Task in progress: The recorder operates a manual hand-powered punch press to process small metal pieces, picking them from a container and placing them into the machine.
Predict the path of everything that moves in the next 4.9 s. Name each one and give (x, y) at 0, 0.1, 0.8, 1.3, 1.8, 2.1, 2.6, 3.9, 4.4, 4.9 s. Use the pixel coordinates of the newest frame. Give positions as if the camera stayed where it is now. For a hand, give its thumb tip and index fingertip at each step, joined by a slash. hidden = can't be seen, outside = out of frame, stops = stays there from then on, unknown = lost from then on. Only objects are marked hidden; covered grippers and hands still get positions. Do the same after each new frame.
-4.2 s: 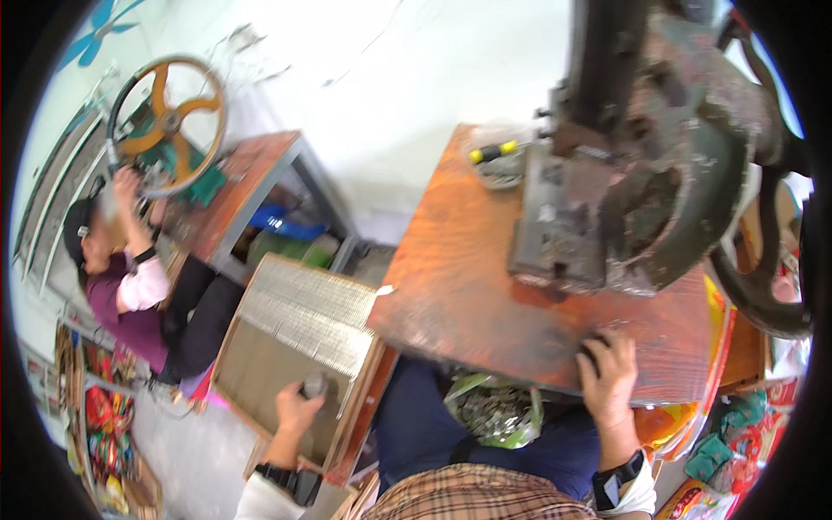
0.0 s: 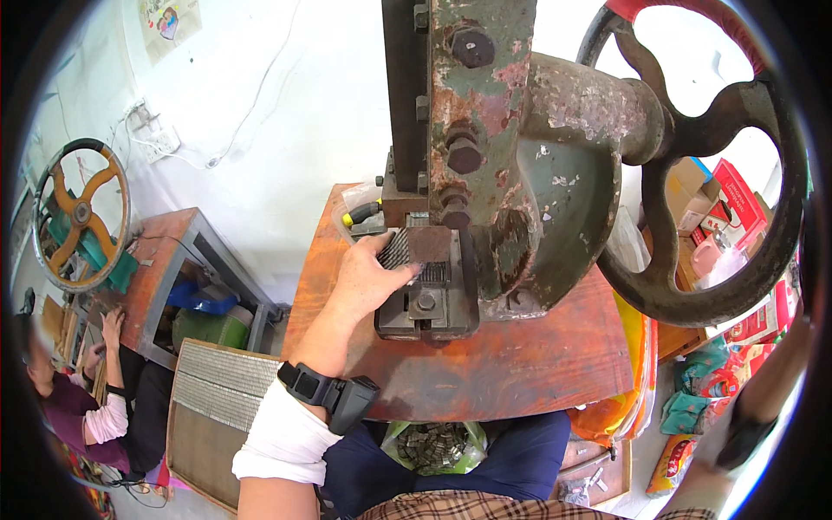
bunch of small metal strips: (399, 252) (395, 253) (412, 377) (418, 371) (389, 453) hidden hidden hidden hidden hidden
bunch of small metal strips: hidden hidden hidden hidden hidden hidden (194, 390) (194, 408) (193, 410) (193, 429)
left hand: (422, 272)/(398, 240) (419, 271)/(394, 240) (414, 398)/(396, 361) (433, 384)/(405, 355) (386, 432)/(402, 442) (307, 437)/(303, 431) (197, 388)/(185, 383) (197, 416)/(186, 413) (195, 416)/(182, 409) (204, 434)/(184, 427)

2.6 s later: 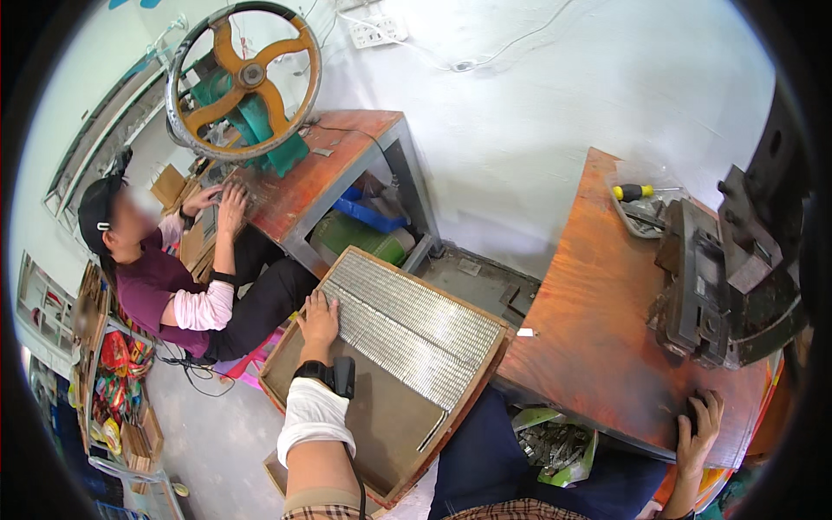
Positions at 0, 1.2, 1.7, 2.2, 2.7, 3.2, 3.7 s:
bunch of small metal strips: (328, 302) (317, 320) (314, 321) (308, 343) (301, 343) (681, 277) (688, 263)
left hand: (335, 301)/(319, 291) (318, 331)/(305, 322) (315, 329)/(301, 317) (319, 354)/(297, 338) (308, 343)/(300, 344) (684, 295)/(656, 269) (702, 280)/(681, 263)

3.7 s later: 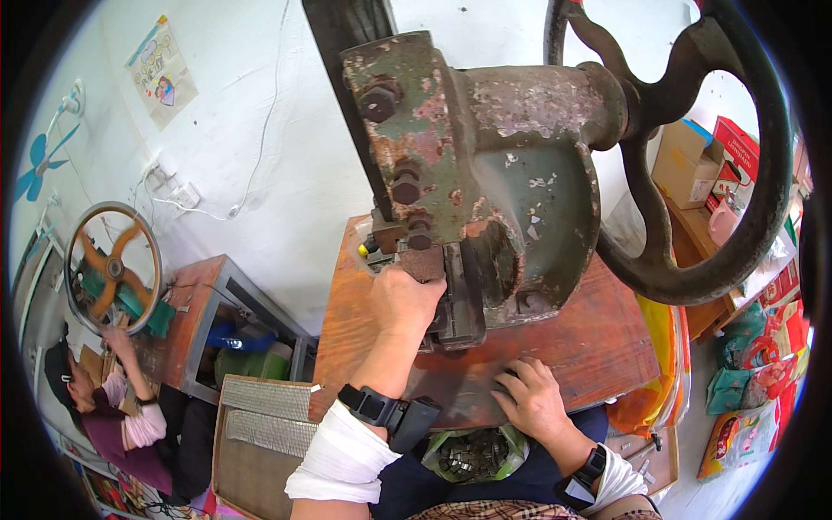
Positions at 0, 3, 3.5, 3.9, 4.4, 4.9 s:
bunch of small metal strips: (419, 274) (442, 285) (442, 285) (425, 275) (370, 363) (437, 389)
left hand: (443, 278)/(418, 276) (421, 289)/(422, 262) (440, 314)/(436, 256) (449, 287)/(424, 268) (379, 374)/(369, 357) (442, 409)/(409, 361)
right hand: (498, 395)/(502, 378) (768, 227)/(766, 210) unknown

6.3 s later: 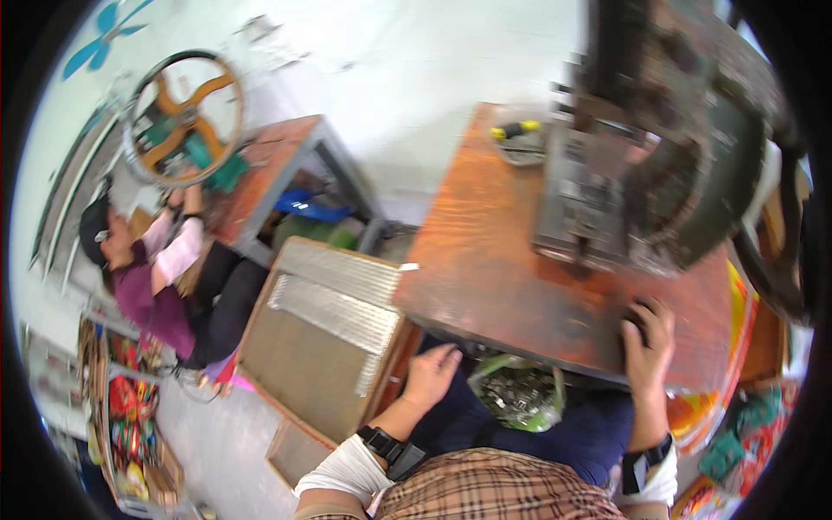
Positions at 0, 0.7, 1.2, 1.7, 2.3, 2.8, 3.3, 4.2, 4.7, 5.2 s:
bunch of small metal strips: hidden (285, 294) (289, 297) (285, 296) (363, 230) (559, 169) (573, 196) (591, 198) stops
left hand: (451, 354)/(447, 352) (285, 294)/(273, 292) (289, 305)/(282, 294) (286, 309)/(277, 300) (358, 238)/(363, 230) (582, 188)/(551, 175) (550, 191)/(561, 165) (564, 192)/(567, 158) stops
right hand: (629, 328)/(636, 310) (641, 334)/(647, 317) (646, 333)/(650, 314) (642, 333)/(647, 314) (606, 331)/(621, 311) (602, 335)/(613, 318) (617, 290)/(632, 269) (598, 233)/(629, 188) (572, 248)/(589, 186) (581, 219)/(614, 173)

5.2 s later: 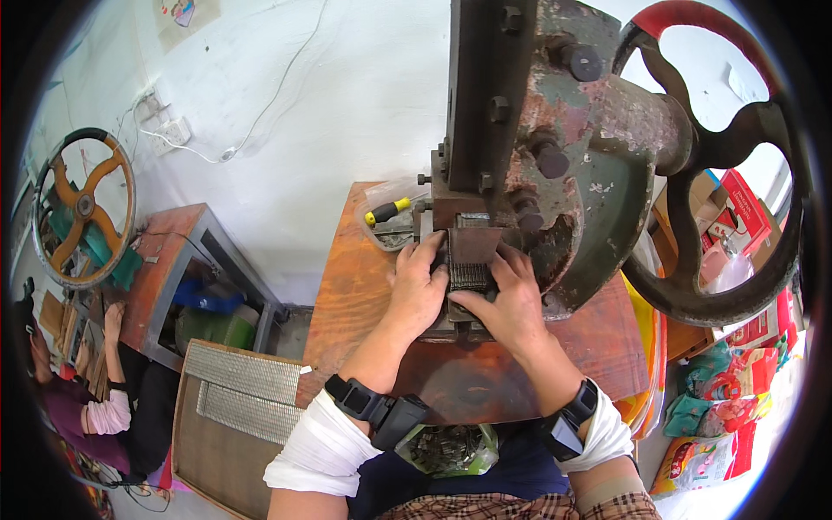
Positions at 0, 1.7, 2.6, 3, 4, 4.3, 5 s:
bunch of small metal strips: (468, 274) (467, 278) (467, 278) (444, 251) (446, 382) (455, 372) (434, 454)
left hand: (442, 271)/(444, 238) (441, 280)/(440, 249) (475, 298)/(457, 247) (462, 271)/(438, 250) (450, 403)/(423, 350) (467, 383)/(440, 356) (429, 434)/(435, 447)
right hand: (459, 297)/(485, 248) (727, 273)/(739, 261) unknown

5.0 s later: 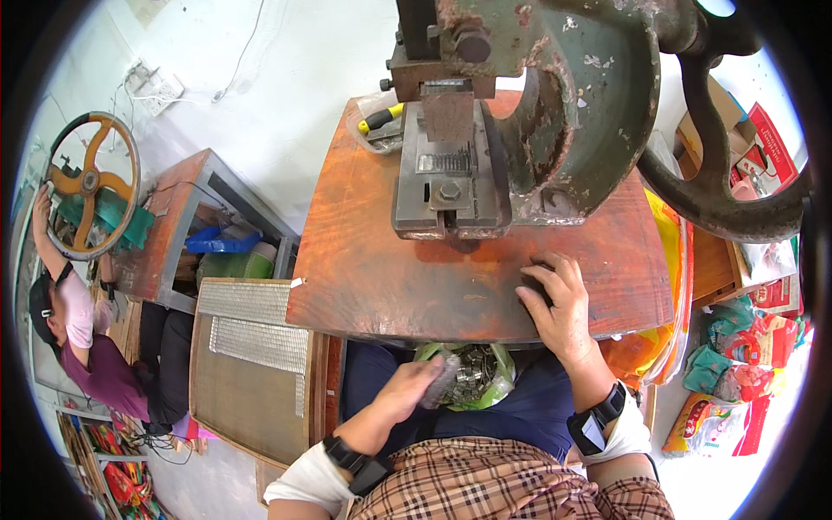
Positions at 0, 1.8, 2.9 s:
bunch of small metal strips: hidden (209, 340) (325, 220)
left hand: (436, 357)/(444, 373) (209, 345)/(205, 341) (325, 230)/(325, 220)

